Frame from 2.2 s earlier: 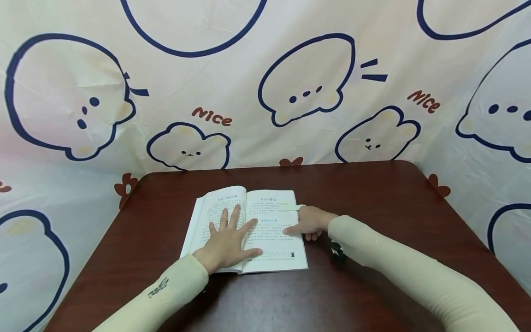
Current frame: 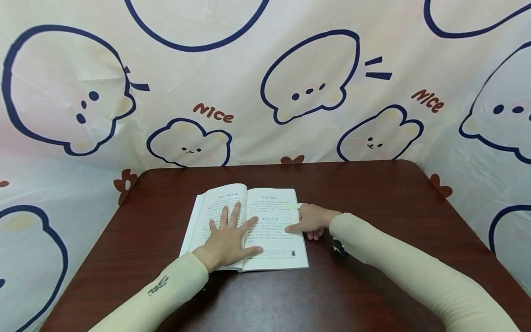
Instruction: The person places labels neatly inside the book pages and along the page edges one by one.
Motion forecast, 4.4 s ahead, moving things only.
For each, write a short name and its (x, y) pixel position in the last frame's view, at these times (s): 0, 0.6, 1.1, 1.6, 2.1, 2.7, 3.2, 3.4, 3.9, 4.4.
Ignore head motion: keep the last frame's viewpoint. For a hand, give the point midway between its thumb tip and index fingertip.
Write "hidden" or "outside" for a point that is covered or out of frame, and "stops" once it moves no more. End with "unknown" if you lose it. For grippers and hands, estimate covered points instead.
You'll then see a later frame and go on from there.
right hand: (287, 233) (284, 230) (284, 227) (287, 229) (287, 226) (296, 227) (295, 228) (297, 227) (303, 224) (305, 222)

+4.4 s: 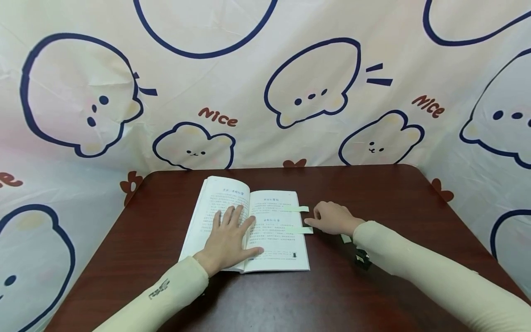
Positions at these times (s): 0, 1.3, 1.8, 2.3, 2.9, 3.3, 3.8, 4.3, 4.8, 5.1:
left hand: (253, 233) (253, 245) (258, 253) (259, 257) (252, 252) (257, 232) (240, 219) (231, 223) (228, 232) (226, 237)
right hand: (306, 224) (307, 227) (308, 230) (311, 230) (312, 226) (311, 226) (303, 234) (296, 238) (300, 236) (302, 236)

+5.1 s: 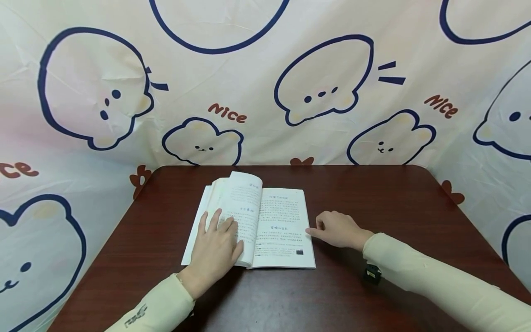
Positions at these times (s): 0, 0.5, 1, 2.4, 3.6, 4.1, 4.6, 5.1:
left hand: (233, 233) (237, 229) (245, 224) (246, 227) (256, 235) stops
right hand: (309, 235) (311, 234) (324, 228) (336, 226) (340, 229) stops

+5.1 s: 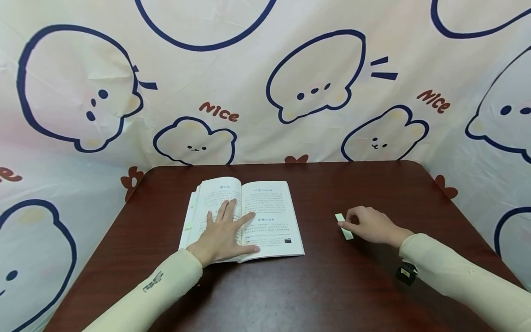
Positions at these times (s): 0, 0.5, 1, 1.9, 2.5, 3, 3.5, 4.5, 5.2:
pale green sticky label pad: (344, 227) (344, 227) (344, 227) (345, 228) (345, 228) (347, 231) (349, 237) (353, 230) (355, 231)

